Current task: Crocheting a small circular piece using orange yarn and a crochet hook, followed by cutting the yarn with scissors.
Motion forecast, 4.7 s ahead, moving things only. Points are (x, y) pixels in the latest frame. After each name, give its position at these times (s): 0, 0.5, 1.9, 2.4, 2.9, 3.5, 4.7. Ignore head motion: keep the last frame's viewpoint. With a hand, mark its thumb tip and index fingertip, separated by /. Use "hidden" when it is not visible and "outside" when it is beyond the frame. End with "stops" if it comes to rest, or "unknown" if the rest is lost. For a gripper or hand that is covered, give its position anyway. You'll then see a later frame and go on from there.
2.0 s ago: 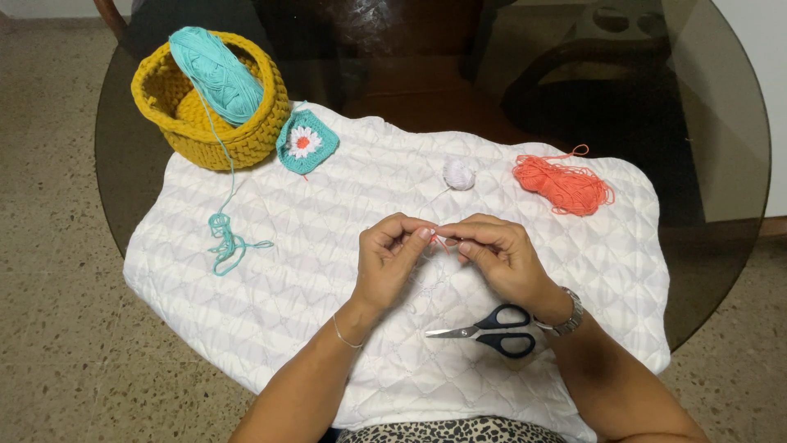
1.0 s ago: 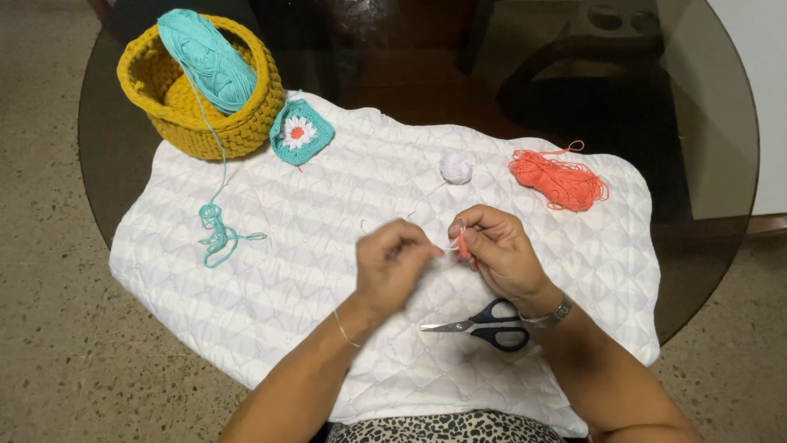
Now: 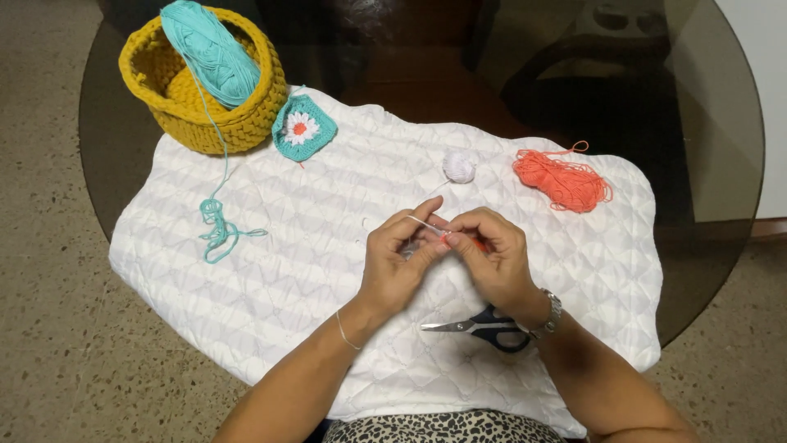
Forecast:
small orange and white crochet piece: (445, 241) (439, 238) (448, 245) (443, 243) (442, 242) (433, 241) (422, 253)
orange-handled crochet hook: (480, 245) (475, 242) (461, 244) (455, 239) (455, 238) (475, 226) (476, 230)
left hand: (449, 248)/(439, 199) (437, 234)/(429, 194) (444, 242)/(398, 169) (438, 238)/(378, 173) (435, 239)/(372, 170) (429, 237)/(380, 169) (420, 242)/(416, 182)
right hand: (442, 233)/(441, 229) (447, 238)/(444, 223) (451, 251)/(444, 222) (451, 238)/(434, 225) (445, 239)/(432, 226) (475, 224)/(449, 221) (472, 228)/(445, 229)

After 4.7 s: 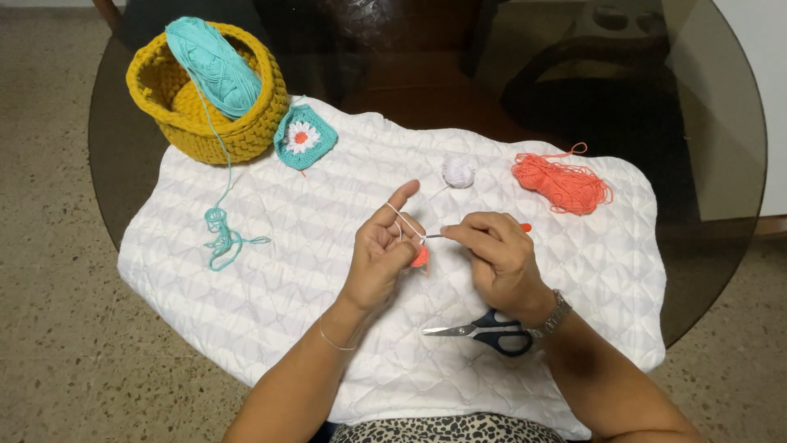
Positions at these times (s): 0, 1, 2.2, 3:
small orange and white crochet piece: (421, 256) (412, 261) (441, 247) (444, 249)
orange-handled crochet hook: (473, 233) (470, 236) (462, 245) (469, 247)
left hand: (418, 245)/(414, 186) (416, 251)/(431, 203) (443, 255)/(435, 202) (446, 256)/(432, 193)
right hand: (470, 231)/(443, 232) (461, 234)/(445, 234) (443, 245)/(444, 237) (446, 244)/(446, 245)

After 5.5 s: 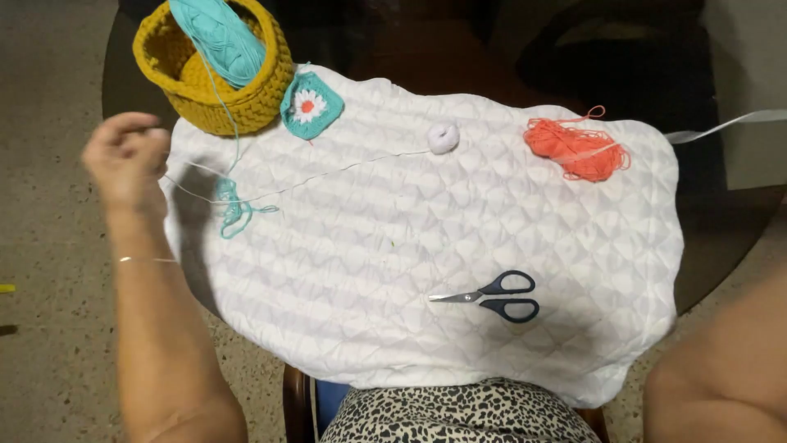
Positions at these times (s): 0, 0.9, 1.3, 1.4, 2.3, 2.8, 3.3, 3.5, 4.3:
small orange and white crochet piece: hidden (460, 228) (463, 208) (464, 206) (455, 208) (453, 208) (454, 209) (450, 212) (450, 217)
orange-handled crochet hook: hidden (468, 207) (487, 201) (483, 196) (474, 232) (476, 231) (474, 232) (470, 213) (473, 205)
left hand: (158, 141)/(143, 124) (463, 256)/(453, 184) (466, 218)/(449, 151) (476, 227)/(451, 157) (453, 207)/(437, 151) (450, 201)/(440, 151) (450, 205)/(432, 149) (448, 209)/(431, 150) (449, 213)/(443, 161)

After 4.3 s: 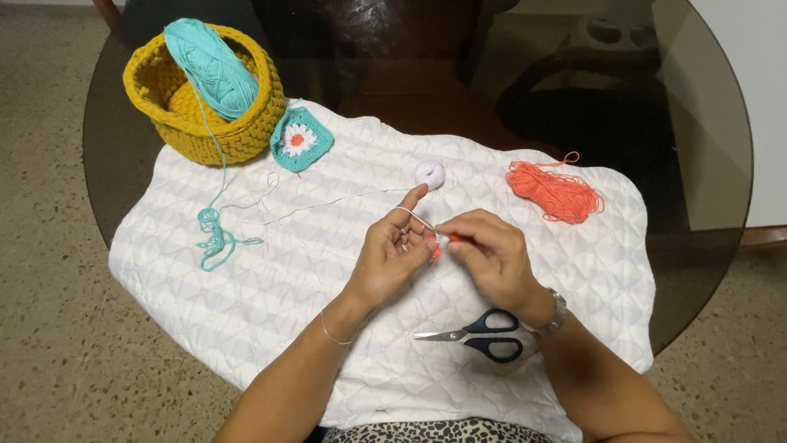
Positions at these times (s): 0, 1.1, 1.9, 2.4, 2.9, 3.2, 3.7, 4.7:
small orange and white crochet piece: (437, 250) (428, 241) (434, 234) (429, 241) (426, 234) stops
orange-handled crochet hook: (459, 239) (462, 235) (464, 259) (489, 226) (495, 228) (481, 235) stops
left hand: (435, 246)/(431, 195) (433, 244)/(430, 199) (434, 240)/(436, 197) (437, 243)/(435, 206) (432, 238)/(432, 202) (434, 239)/(427, 199) (436, 237)/(425, 199) (427, 230)/(432, 198)
right hand: (447, 242)/(438, 226) (471, 233)/(444, 228) (448, 243)/(442, 210) (487, 233)/(446, 238) (479, 236)/(440, 231) (474, 236)/(436, 232) (467, 239)/(438, 232) (477, 238)/(437, 227)

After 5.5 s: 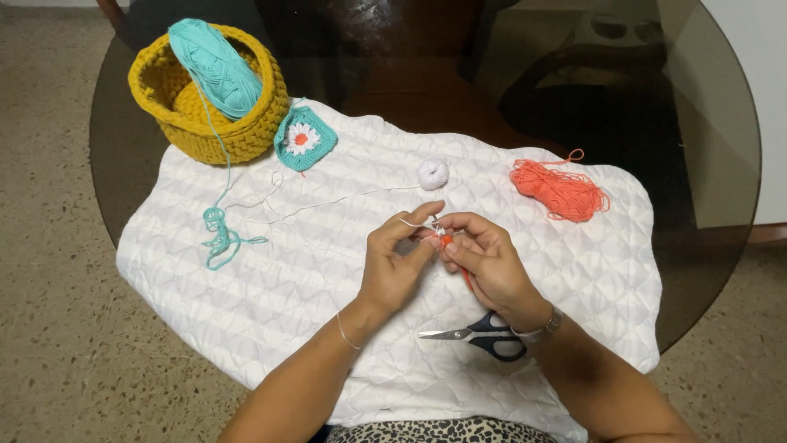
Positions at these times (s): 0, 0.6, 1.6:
small orange and white crochet piece: (441, 239) (419, 237) (439, 238)
orange-handled crochet hook: (456, 256) (489, 224) (455, 238)
left hand: (441, 239)/(441, 197) (426, 234)/(430, 190) (443, 240)/(446, 205)
right hand: (445, 245)/(438, 224) (492, 233)/(446, 222) (459, 248)/(435, 230)

